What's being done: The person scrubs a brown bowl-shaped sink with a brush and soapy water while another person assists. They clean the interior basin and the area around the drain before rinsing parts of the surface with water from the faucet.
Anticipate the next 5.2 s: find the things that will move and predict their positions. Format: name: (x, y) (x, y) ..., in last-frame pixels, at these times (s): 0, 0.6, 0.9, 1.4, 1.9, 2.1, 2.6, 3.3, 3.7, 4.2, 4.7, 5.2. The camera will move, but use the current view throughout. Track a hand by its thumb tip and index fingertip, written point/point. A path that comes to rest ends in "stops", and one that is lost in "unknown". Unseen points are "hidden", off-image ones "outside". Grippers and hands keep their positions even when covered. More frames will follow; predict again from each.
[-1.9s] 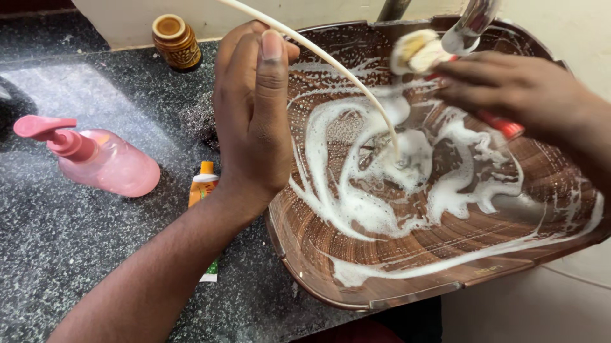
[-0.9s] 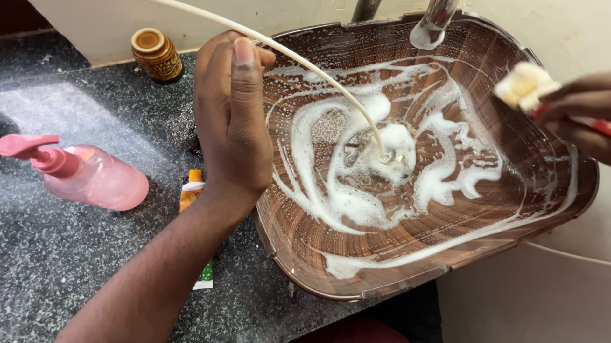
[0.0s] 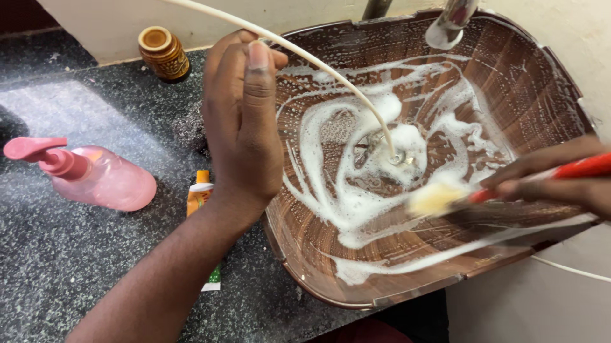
red-handled paintbrush: (511, 185) (428, 104) (484, 117) (381, 152) (380, 168) (467, 199) (461, 95) (447, 94) (510, 180) (361, 144) (353, 153) (543, 113)
thin white hose: (280, 40) (284, 44) (281, 47) (280, 48) (286, 62) (286, 57) (294, 59) (287, 48) (260, 47) (239, 30) (216, 38) (239, 27)
left hand: (255, 57)/(280, 73) (258, 61)/(281, 77) (260, 59)/(281, 78) (259, 57)/(278, 76) (263, 57)/(283, 65) (270, 59)/(284, 69) (275, 59)/(289, 78) (273, 60)/(287, 80) (269, 64)/(282, 84) (267, 63)/(287, 68) (258, 60)/(283, 68) (261, 57)/(286, 66)
right hand: (501, 190)/(495, 188) (421, 114)/(409, 105) (477, 122)/(469, 123) (367, 163)/(355, 155) (373, 174)/(366, 184) (457, 211)/(445, 213) (450, 100)/(445, 91) (444, 106)/(437, 96) (495, 180)/(496, 188) (346, 156)/(339, 132) (349, 143)/(351, 174) (531, 108)/(529, 110)

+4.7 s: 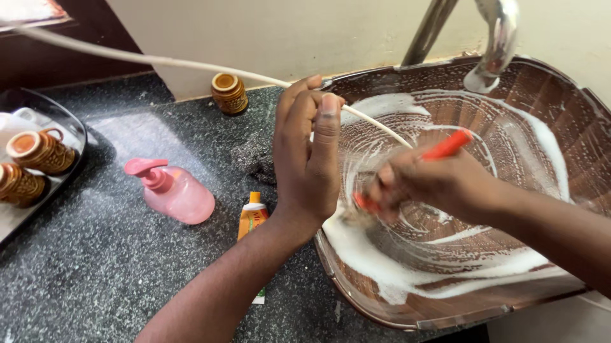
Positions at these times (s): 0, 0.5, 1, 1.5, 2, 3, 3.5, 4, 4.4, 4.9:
red-handled paintbrush: (396, 179) (594, 147) (452, 127) (439, 120) outside (367, 145) (395, 153) (431, 244) (578, 251) (596, 111)
thin white hose: (291, 86) (310, 78) (315, 78) (311, 84) (320, 86) (314, 78) (313, 80) (330, 79) stops
left hand: (325, 103)/(339, 107) (328, 102)/(342, 106) (329, 100)/(342, 105) (327, 100)/(340, 104) (330, 100)/(341, 107) (260, 117)/(324, 111) (248, 122)/(321, 101) (256, 116)/(326, 100) (267, 116)/(323, 103) (282, 111)/(333, 112)
right hand: (393, 170)/(394, 198) (579, 142)/(578, 144) (438, 138)/(428, 126) (446, 148)/(424, 132) (583, 172)/(583, 165) (350, 141)/(356, 138) (382, 145)/(373, 167) (421, 264)/(435, 286) (536, 268)/(548, 279) (565, 151)/(559, 137)

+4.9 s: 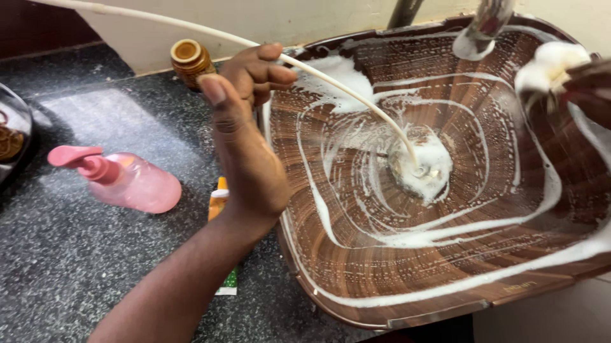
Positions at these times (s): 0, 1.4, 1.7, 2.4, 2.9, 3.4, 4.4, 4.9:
red-handled paintbrush: (584, 78) (549, 93) (603, 198) (349, 136) (357, 103) (378, 175) (597, 69) (571, 53)
thin white hose: (269, 50) (260, 61) (265, 59) (262, 56) (260, 48) (269, 57) (270, 44) (268, 44)
left hand: (203, 91)/(285, 89) (204, 91)/(277, 90) (208, 97)/(279, 89) (205, 90)/(278, 92) (188, 94)/(278, 83) (179, 98)/(274, 76) (190, 83)/(275, 78) (197, 84)/(276, 81)
right hand: (550, 123)/(544, 108) (530, 111)/(523, 103) (583, 199)/(573, 194) (327, 147)/(314, 146) (340, 99)/(320, 96) (360, 188)/(353, 210) (564, 90)/(548, 77) (540, 69)/(535, 58)

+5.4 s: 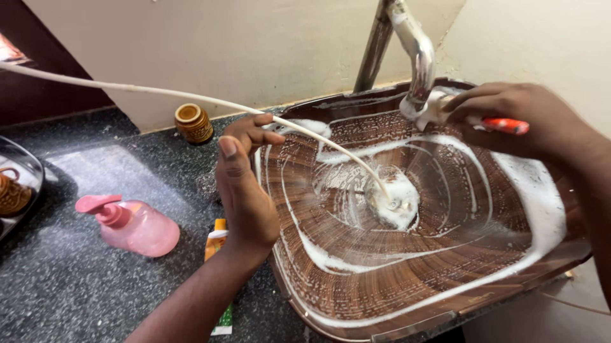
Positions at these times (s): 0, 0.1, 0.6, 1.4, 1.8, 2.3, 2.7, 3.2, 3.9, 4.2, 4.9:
red-handled paintbrush: (470, 118) (484, 110) (579, 144) (468, 268) (520, 252) (478, 93) (377, 120) (356, 144) (369, 152) (383, 160) (405, 130)
thin white hose: (263, 114) (265, 115) (265, 115) (265, 118) (261, 119) (264, 118) (269, 117) (270, 117) (276, 120) (274, 118) (279, 115)
left hand: (219, 142)/(274, 142) (221, 142)/(275, 144) (227, 140)/(275, 141) (234, 138)/(280, 144) (235, 141)/(280, 148) (240, 142)/(279, 147) (247, 142)/(282, 148) (253, 140)/(288, 147) (258, 140)/(290, 146) stops
right hand: (463, 135)/(455, 118) (477, 128)/(472, 112) (556, 149)/(550, 140) (447, 247)/(443, 252) (508, 240)/(501, 249) (459, 91)/(458, 93) (384, 113)/(377, 124) (356, 155)/(350, 140) (368, 160)/(365, 146) (369, 162)/(369, 151) (410, 143)/(419, 143)

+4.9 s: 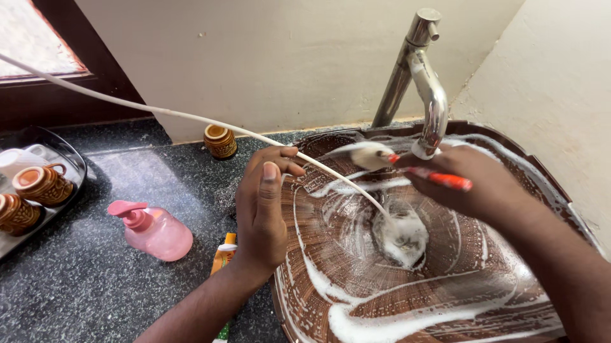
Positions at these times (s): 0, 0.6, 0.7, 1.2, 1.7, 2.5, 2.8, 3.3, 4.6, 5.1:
red-handled paintbrush: (411, 168) (491, 133) (493, 132) (530, 125) (544, 131) (491, 134) (453, 153) (457, 155) (446, 191) (410, 196)
left hand: (264, 167)/(294, 174) (265, 167)/(295, 175) (265, 167)/(296, 176) (266, 167)/(294, 175) (266, 167)/(294, 175) (265, 168)/(293, 176) (266, 167)/(293, 168) (270, 167)/(294, 172) (277, 168)/(299, 178) (278, 168)/(298, 178)
right hand: (414, 181)/(424, 182) (475, 142)/(477, 129) (483, 141)/(484, 127) (512, 132)/(518, 122) (523, 131)/(520, 134) (472, 142)/(468, 139) (435, 163)/(433, 160) (443, 164)/(439, 158) (432, 193)/(433, 200) (398, 201)/(397, 204)

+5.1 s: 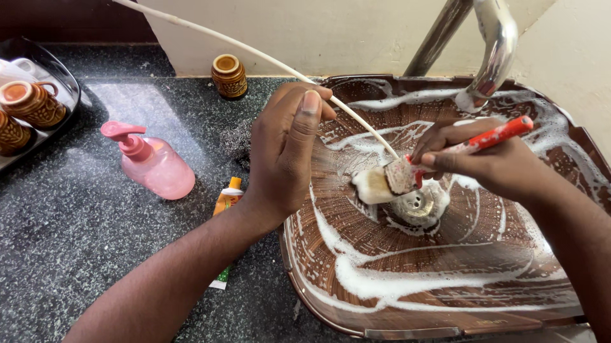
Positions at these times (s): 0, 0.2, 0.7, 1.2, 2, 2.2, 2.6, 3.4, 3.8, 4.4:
red-handled paintbrush: (441, 159) (426, 170) (420, 154) (437, 199) (433, 169) (448, 164) (454, 220) (391, 155) (401, 221) (409, 154)
thin white hose: (313, 84) (313, 87) (323, 50) (313, 89) (332, 73) (332, 73) (319, 96) (315, 99) (316, 97) (316, 105)
left hand: (307, 99)/(324, 119) (307, 99)/(324, 118) (307, 100)/(327, 113) (308, 99)/(324, 119) (317, 102)/(331, 120) (316, 106)/(331, 122) (313, 106)/(328, 127) (321, 103)/(325, 131) (323, 102)/(325, 131) (327, 112)/(327, 136)
right hand: (427, 163)/(423, 167) (413, 179)/(411, 166) (405, 165)/(406, 157) (434, 201)/(432, 209) (417, 180)/(430, 178) (425, 172)/(434, 174) (449, 219)/(454, 220) (394, 160)/(396, 154) (410, 215)/(406, 211) (416, 154)/(414, 149)

